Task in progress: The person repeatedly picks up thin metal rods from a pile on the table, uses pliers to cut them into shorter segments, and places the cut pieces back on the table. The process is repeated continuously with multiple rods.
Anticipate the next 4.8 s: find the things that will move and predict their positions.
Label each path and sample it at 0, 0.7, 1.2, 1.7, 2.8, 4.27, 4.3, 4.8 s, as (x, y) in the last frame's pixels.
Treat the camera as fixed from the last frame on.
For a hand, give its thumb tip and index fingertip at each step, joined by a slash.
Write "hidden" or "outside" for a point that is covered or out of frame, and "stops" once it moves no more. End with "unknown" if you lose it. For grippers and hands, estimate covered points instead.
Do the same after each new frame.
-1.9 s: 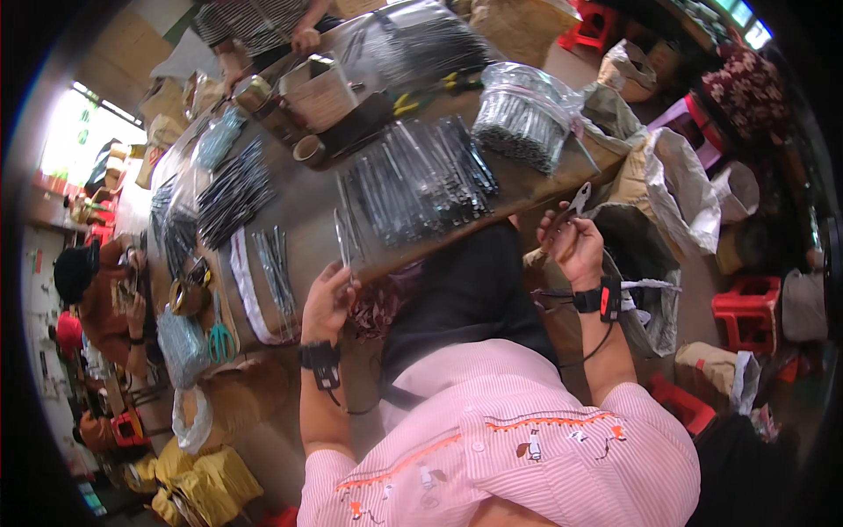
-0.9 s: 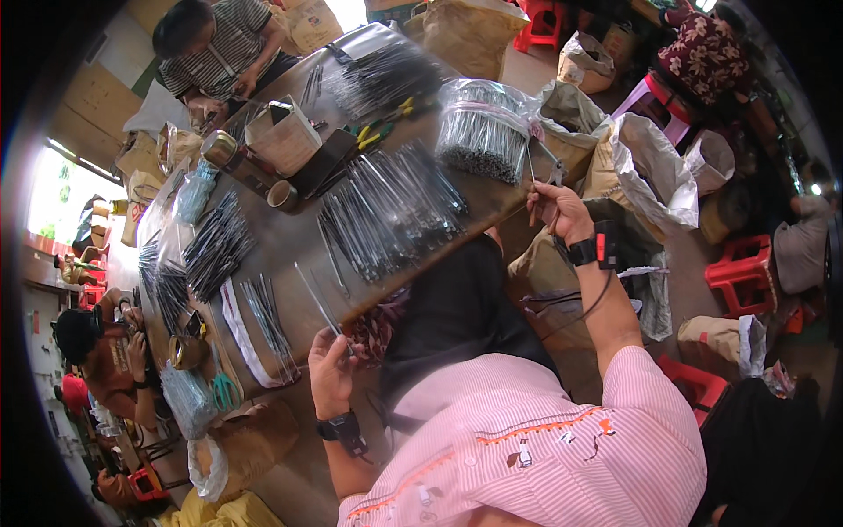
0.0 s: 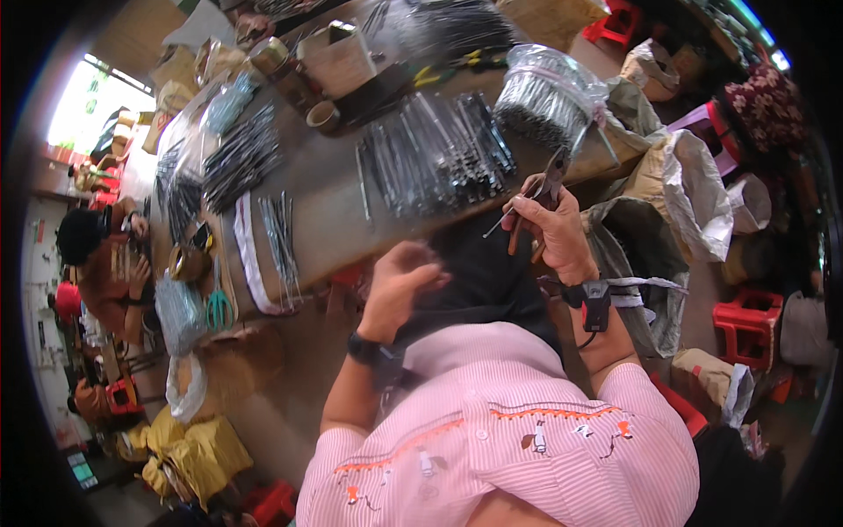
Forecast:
pliers with brown handles: (547, 188) (541, 206) (521, 213) (524, 219) (498, 244) (510, 224) (510, 224) (511, 234)
flat metal strip: hidden (421, 235) (457, 230) (477, 241) (516, 274) (289, 227) (290, 225) hidden
thin metal rod: (515, 208) (477, 234) (484, 241) (478, 238) (495, 204) hidden hidden hidden
left hand: (434, 266)/(429, 256) (447, 265)/(445, 250) (469, 281)/(474, 263) (467, 254)/(463, 250) (456, 244)/(464, 229) (278, 254)/(276, 258) (279, 255)/(277, 260) (292, 246)/(278, 248)
right hand: (520, 200)/(521, 193) (503, 207)/(507, 194) (492, 230)/(489, 219) (500, 226)/(487, 231) (510, 271)/(490, 228) (511, 256)/(495, 235) (512, 257)/(496, 235) (511, 264)/(497, 245)

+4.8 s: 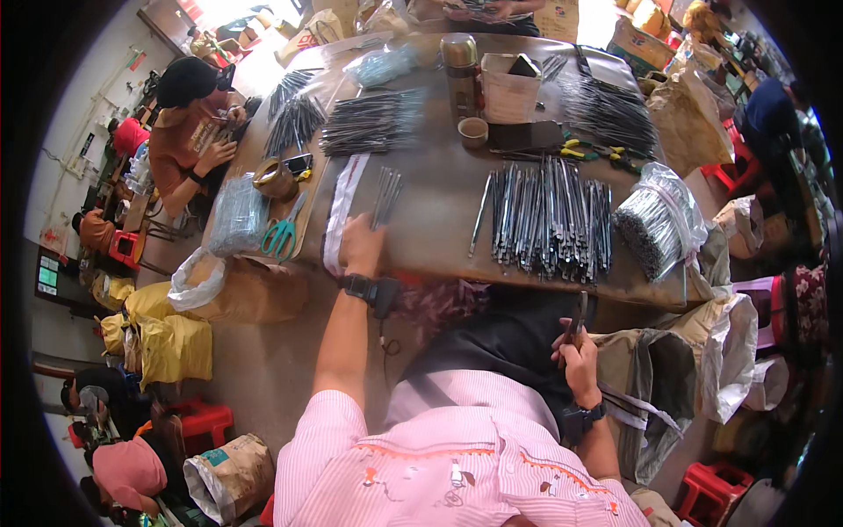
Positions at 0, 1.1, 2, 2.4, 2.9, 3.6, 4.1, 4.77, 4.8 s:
pliers with brown handles: (578, 320) (673, 279) (681, 283) (668, 291) (555, 310) (572, 309) (580, 318) (612, 306) (610, 305)
flat metal strip: (481, 213) (480, 221) (461, 230) (476, 239) (496, 299) (501, 297) (502, 293) hidden hidden
thin metal rod: hidden hidden (668, 271) (657, 280) (532, 316) (539, 306) (563, 311) (542, 311) (544, 310)
left hand: (384, 225)/(369, 219) (456, 247)/(462, 245) (443, 271)/(447, 264) (453, 286)/(458, 277) (490, 321)/(490, 311) (504, 323)/(498, 313) (502, 322)/(500, 311) (505, 332)/(513, 316) (508, 336)/(519, 318)
right hand: (566, 345)/(561, 323) (654, 280)/(651, 285) (680, 264)/(676, 264) (654, 282)/(651, 283) (537, 315)/(543, 305) (541, 306)/(549, 304) (549, 310)/(557, 307) (577, 299)/(582, 289) (578, 299)/(582, 290)

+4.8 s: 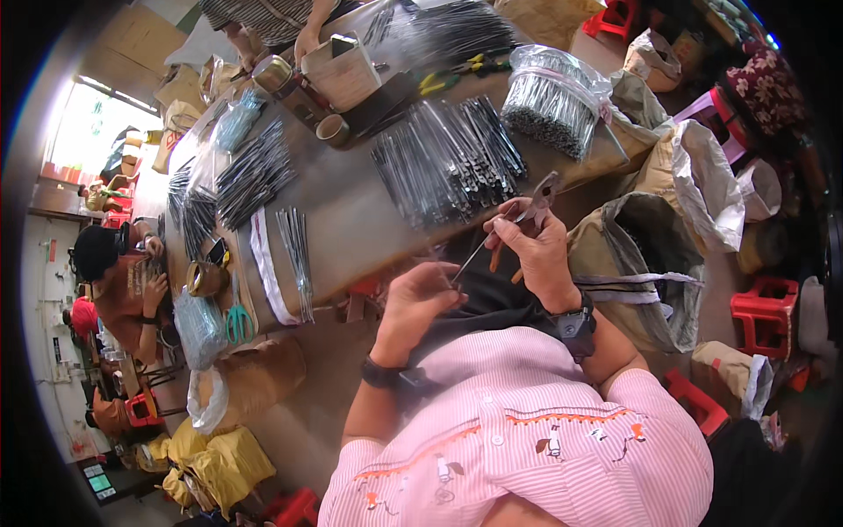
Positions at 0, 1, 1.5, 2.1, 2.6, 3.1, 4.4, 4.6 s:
pliers with brown handles: (536, 208) (523, 222) (531, 226) (505, 248) (505, 250) (498, 248) (571, 201) (603, 177)
flat metal strip: hidden (464, 239) (495, 270) (522, 279) (521, 271) (481, 219) hidden hidden
thin metal rod: (474, 252) (490, 252) (479, 238) (499, 214) (496, 213) (476, 216) hidden hidden
left hand: (455, 295)/(456, 272) (480, 283)/(483, 271) (467, 260)/(465, 253) (463, 254)/(470, 238) (463, 253)/(467, 239) (450, 256)/(446, 240) (371, 228)/(375, 225) (367, 248)/(366, 240)
right hand: (500, 222)/(500, 210) (495, 243)/(494, 233) (516, 224)/(498, 232) (515, 284)/(493, 237) (518, 269)/(503, 245) (506, 266)/(497, 253) (572, 219)/(561, 213) (595, 188)/(588, 181)

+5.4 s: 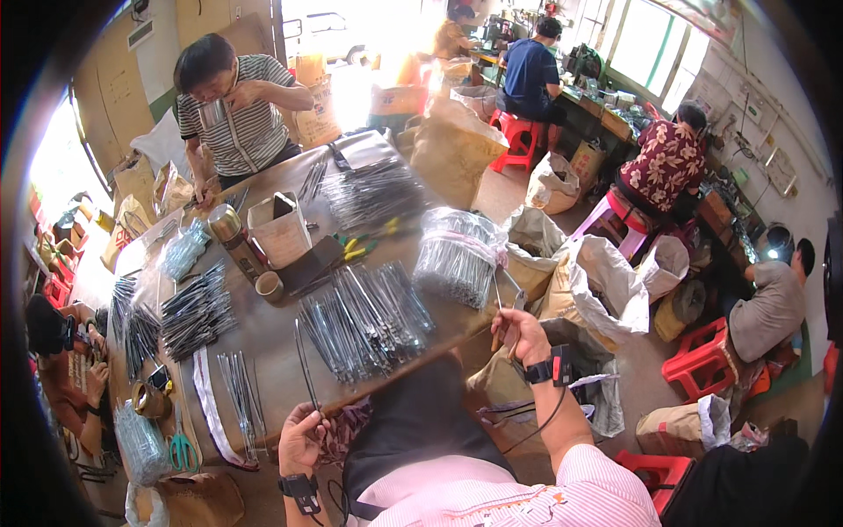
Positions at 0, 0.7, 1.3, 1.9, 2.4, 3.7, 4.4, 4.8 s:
pliers with brown handles: (515, 314) (474, 328) (422, 380) (432, 363) (437, 370) (436, 373) (441, 375) (454, 392)
flat metal strip: (306, 366) (359, 395) (354, 398) (373, 391) (389, 384) (372, 407) (384, 401) (449, 427)
thin metal rod: (498, 298) (462, 314) (413, 378) (396, 395) (415, 402) (412, 394) (418, 384) (419, 380)
left hand: (315, 412)/(314, 404) (362, 424)/(360, 413) (380, 425)/(372, 420) (379, 426)/(374, 418) (407, 435)/(411, 417) (402, 412)/(408, 402) (407, 415)/(408, 414) (400, 409)/(399, 406)
right hand: (502, 310)/(500, 310) (462, 329)/(460, 326) (400, 394)/(404, 391) (409, 375)/(409, 365) (421, 383)/(418, 376) (421, 375)/(418, 372) (428, 375)/(420, 378) (460, 405)/(442, 396)

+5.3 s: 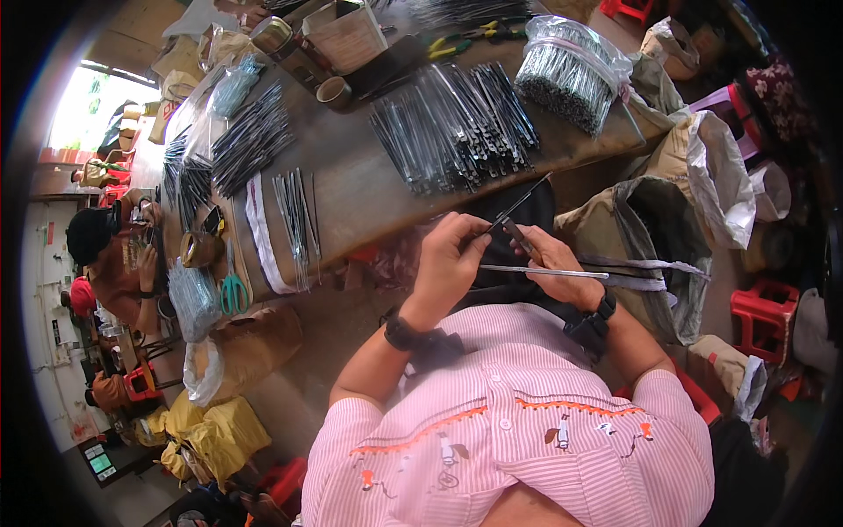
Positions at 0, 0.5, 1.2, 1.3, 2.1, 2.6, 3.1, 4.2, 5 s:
pliers with brown handles: (524, 244) (520, 234) (522, 213) (528, 212) (504, 240) (514, 237) (535, 228) (622, 122) (604, 154)
flat metal strip: (543, 271) (545, 252) (311, 189) hidden hidden hidden hidden hidden hidden
flat metal strip: hidden hidden hidden hidden hidden hidden hidden (401, 152) (417, 185)
left hand: (486, 239)/(486, 230) (490, 238)/(488, 225) (315, 224)/(308, 223) (313, 226)/(301, 223) (555, 477)/(565, 461) (386, 168)/(380, 164) (401, 177)/(392, 177) (409, 197)/(404, 190) (420, 229)/(420, 215)
right hand: (529, 261)/(513, 233) (530, 251)/(526, 242) (525, 243)/(511, 229) (528, 243)/(515, 229) (512, 269)/(499, 263) (520, 265)/(508, 258) (537, 257)/(525, 248) (595, 125)/(604, 130) (609, 133)/(605, 134)

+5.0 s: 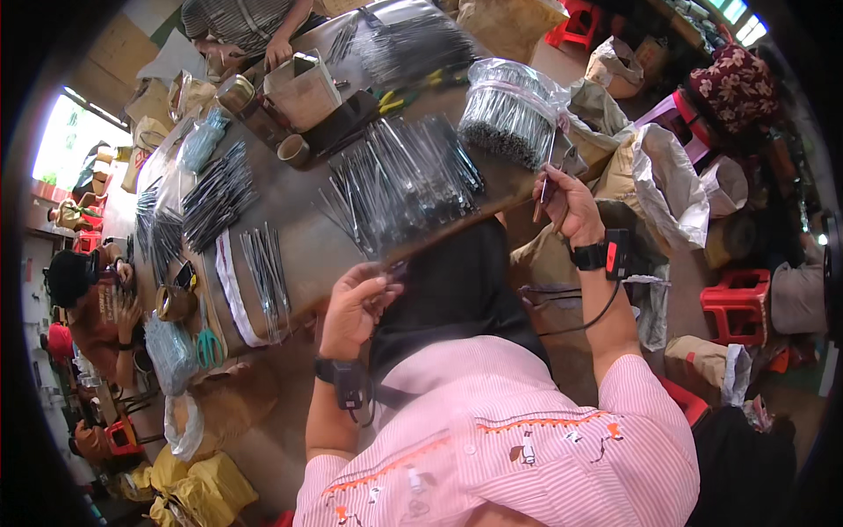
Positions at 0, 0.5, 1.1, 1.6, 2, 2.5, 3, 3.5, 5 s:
pliers with brown handles: (547, 187) (506, 225) (485, 234) (474, 225) (472, 227) (479, 236) (474, 268) (468, 269) (523, 245)
flat metal strip: (373, 237) (412, 250) (392, 250) (402, 238) (418, 250) (449, 247) (485, 296) (489, 292) hidden
thin metal rod: (548, 161) (452, 257) (443, 262) (440, 271) (445, 264) (442, 259) (451, 246) (461, 237) hidden
left hand: (378, 279)/(378, 265) (433, 287)/(427, 274) (420, 282)/(416, 274) (431, 301)/(432, 282) (438, 297)/(440, 274) (431, 272)/(428, 270) (428, 278)/(434, 263) (431, 278)/(435, 264) (344, 242)/(344, 240)
right hand: (549, 166)/(546, 168) (474, 235)/(476, 230) (450, 251)/(452, 244) (452, 244)/(451, 234) (450, 247)/(450, 242) (462, 243)/(454, 250) (487, 309)/(464, 282) (485, 287)/(475, 273) (520, 270)/(508, 258)

